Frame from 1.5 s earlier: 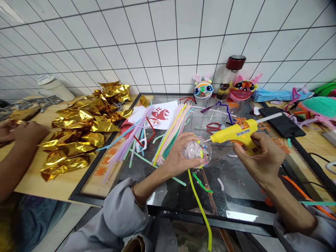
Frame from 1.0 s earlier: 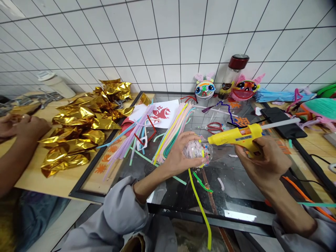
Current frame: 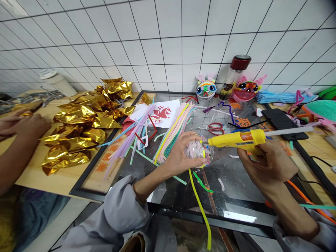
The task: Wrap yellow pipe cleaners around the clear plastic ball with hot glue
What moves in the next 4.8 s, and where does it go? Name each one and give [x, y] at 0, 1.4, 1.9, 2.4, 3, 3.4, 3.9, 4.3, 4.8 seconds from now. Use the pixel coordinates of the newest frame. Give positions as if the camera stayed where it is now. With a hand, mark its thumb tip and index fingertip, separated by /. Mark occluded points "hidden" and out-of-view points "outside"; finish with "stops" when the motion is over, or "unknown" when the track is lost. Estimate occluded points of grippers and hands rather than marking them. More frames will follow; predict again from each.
clear plastic ball: [198, 152] [199, 151] [196, 146] [190, 140] [189, 140] [195, 147] stops
yellow hot glue gun: [242, 140] [239, 136] [245, 138] [255, 143] stops
long yellow pipe cleaner: [201, 207] [201, 207] [201, 207] [201, 207] [191, 194] [293, 148] [308, 159] [311, 164] [253, 89]
left hand: [205, 161]/[203, 141] [205, 161]/[200, 141] [201, 155]/[195, 136] [195, 146]/[188, 127] [196, 145]/[187, 128] [202, 153]/[196, 136] stops
right hand: [239, 146]/[252, 155] [235, 140]/[243, 141] [245, 142]/[254, 145] [206, 174]/[198, 176] [200, 170]/[198, 172] [264, 144]/[272, 143] [254, 136]/[255, 133] [232, 133]/[234, 135] [223, 111]/[230, 116]

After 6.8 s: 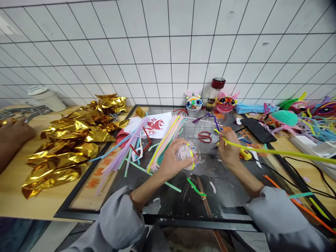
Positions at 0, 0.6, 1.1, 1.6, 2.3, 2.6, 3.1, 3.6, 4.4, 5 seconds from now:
long yellow pipe cleaner: [270, 152] [265, 141] [230, 192] [226, 193] [222, 194] stops
right hand: [222, 137]/[217, 138] [223, 125]/[222, 126] [205, 159]/[202, 161] [202, 161]/[199, 165] [201, 162]/[197, 165] [200, 163]/[197, 165] stops

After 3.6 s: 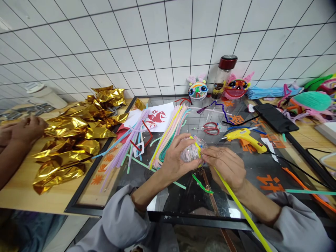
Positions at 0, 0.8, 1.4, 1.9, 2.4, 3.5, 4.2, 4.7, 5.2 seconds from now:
long yellow pipe cleaner: [233, 197] [234, 197] [234, 198] [236, 198] [237, 199] [236, 201] stops
left hand: [199, 159]/[197, 145] [198, 159]/[197, 145] [199, 159]/[197, 144] [201, 163]/[198, 145] [200, 162]/[197, 144] [202, 169]/[197, 144] [200, 174]/[197, 143] [198, 166]/[198, 143] [199, 166]/[198, 143]

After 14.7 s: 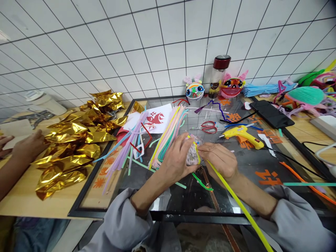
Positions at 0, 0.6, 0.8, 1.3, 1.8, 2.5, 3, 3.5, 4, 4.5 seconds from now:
long yellow pipe cleaner: [234, 196] [234, 196] [235, 196] [232, 195] [227, 198] [218, 189] stops
right hand: [203, 155]/[197, 157] [203, 156]/[197, 158] [204, 155]/[197, 157] [205, 157]/[196, 158] [201, 153]/[197, 150] [199, 151]/[198, 141] [198, 152]/[195, 145] stops

